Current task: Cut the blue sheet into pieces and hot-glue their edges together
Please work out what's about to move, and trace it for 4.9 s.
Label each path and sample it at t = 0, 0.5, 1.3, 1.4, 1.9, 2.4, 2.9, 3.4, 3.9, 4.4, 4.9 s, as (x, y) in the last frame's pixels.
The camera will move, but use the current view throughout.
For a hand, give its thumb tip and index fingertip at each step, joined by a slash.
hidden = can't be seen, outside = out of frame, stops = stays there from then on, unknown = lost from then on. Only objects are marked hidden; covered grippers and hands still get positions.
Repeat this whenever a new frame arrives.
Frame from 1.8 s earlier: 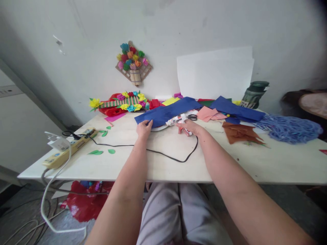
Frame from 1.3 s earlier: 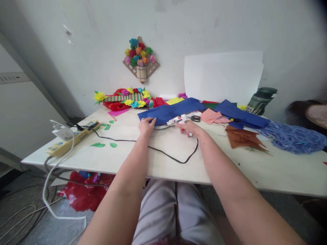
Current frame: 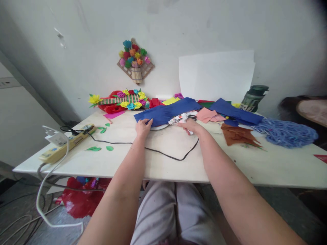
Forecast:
white hot glue gun: (181, 118) (183, 118) (176, 120) (176, 120) (179, 120) (182, 119) (183, 118) (186, 114) (184, 112) (177, 113) (177, 115)
left hand: (152, 119)/(150, 121) (152, 119)/(151, 121) (152, 120)/(151, 121) (152, 120)/(151, 121) (152, 120)/(151, 121) (152, 120)/(150, 121) (152, 120)/(150, 121) (156, 122)/(153, 120) (158, 128)/(158, 129) (158, 131)/(159, 132) (159, 132)/(159, 133)
right hand: (176, 124)/(184, 126) (177, 123)/(184, 127) (170, 124)/(177, 129) (171, 125)/(177, 129) (174, 124)/(182, 129) (176, 123)/(184, 128) (177, 122)/(186, 128) (184, 116)/(184, 123) (179, 116)/(178, 118) (172, 117)/(172, 117) (170, 119)/(170, 121)

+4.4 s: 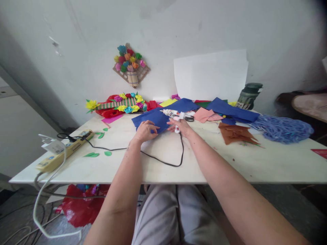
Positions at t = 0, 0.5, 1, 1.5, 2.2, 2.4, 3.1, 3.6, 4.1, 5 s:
left hand: (157, 134)/(157, 135) (157, 134)/(158, 135) (161, 136)/(159, 131) (163, 134)/(162, 130) (169, 134)/(166, 127) (169, 134)/(166, 128) (159, 128)/(160, 122) (163, 137)/(162, 127) (167, 135)/(166, 124) (162, 134)/(162, 126)

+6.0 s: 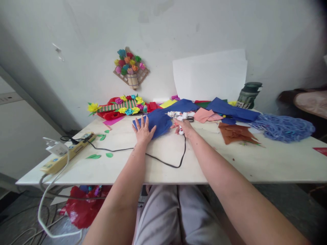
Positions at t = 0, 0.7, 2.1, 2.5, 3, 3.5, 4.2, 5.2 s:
left hand: (155, 127)/(147, 117) (161, 130)/(146, 118) (163, 133)/(163, 129) (164, 132)/(163, 120) (166, 133)/(165, 120) (166, 133)/(165, 120) (156, 128)/(151, 117) (166, 134)/(166, 121)

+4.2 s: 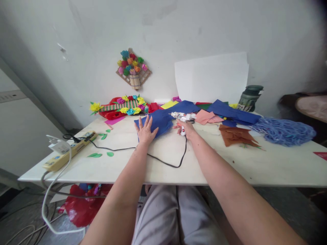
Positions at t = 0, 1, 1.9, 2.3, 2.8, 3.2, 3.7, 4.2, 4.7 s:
white hot glue gun: (182, 117) (182, 117) (179, 117) (180, 116) (183, 117) (184, 116) (186, 116) (189, 114) (189, 114)
left hand: (157, 128)/(152, 117) (167, 134)/(167, 122) (140, 126)/(132, 126) (141, 124)/(139, 127) unknown
right hand: (177, 119)/(177, 123) (176, 119)/(176, 122) (173, 120)/(172, 122) (174, 119)/(174, 120) (177, 118)/(176, 120) (178, 117)/(177, 119) (179, 117)/(179, 118) (183, 114)/(182, 117) (185, 114)/(184, 118)

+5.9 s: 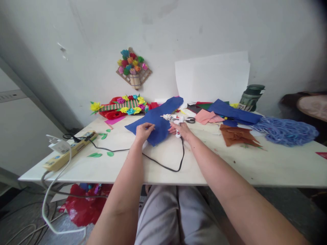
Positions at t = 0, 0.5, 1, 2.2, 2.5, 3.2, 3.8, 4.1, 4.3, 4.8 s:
white hot glue gun: (176, 119) (176, 120) (177, 117) (181, 116) (182, 116) (178, 117) (178, 117) (179, 117) (181, 115) (179, 124)
left hand: (155, 126)/(155, 128) (152, 133)/(151, 132) (162, 143)/(161, 135) (158, 130)/(158, 135) (157, 128)/(157, 132) (163, 134)/(163, 132) (163, 134)/(163, 133) (161, 131)/(161, 133) (159, 129)/(159, 132) (159, 127)/(157, 132)
right hand: (170, 122)/(170, 126) (169, 124)/(170, 126) (171, 122)/(171, 124) (175, 119)/(175, 122) (176, 117)/(175, 120) (171, 121)/(171, 122) (172, 120)/(172, 123) (172, 120)/(172, 121) (175, 118)/(174, 119) (179, 128)/(180, 132)

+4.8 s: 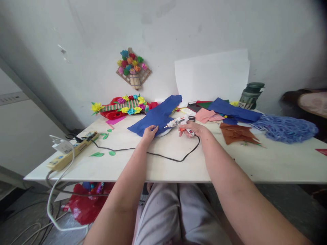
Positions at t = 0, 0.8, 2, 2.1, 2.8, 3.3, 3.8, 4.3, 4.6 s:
right hand: (179, 127)/(180, 131) (175, 131)/(179, 134) (174, 132)/(181, 133) (174, 131)/(182, 133) (176, 130)/(185, 131) (178, 128)/(186, 130) (179, 129)/(187, 130) (176, 131)/(181, 133) (174, 132)/(180, 135)

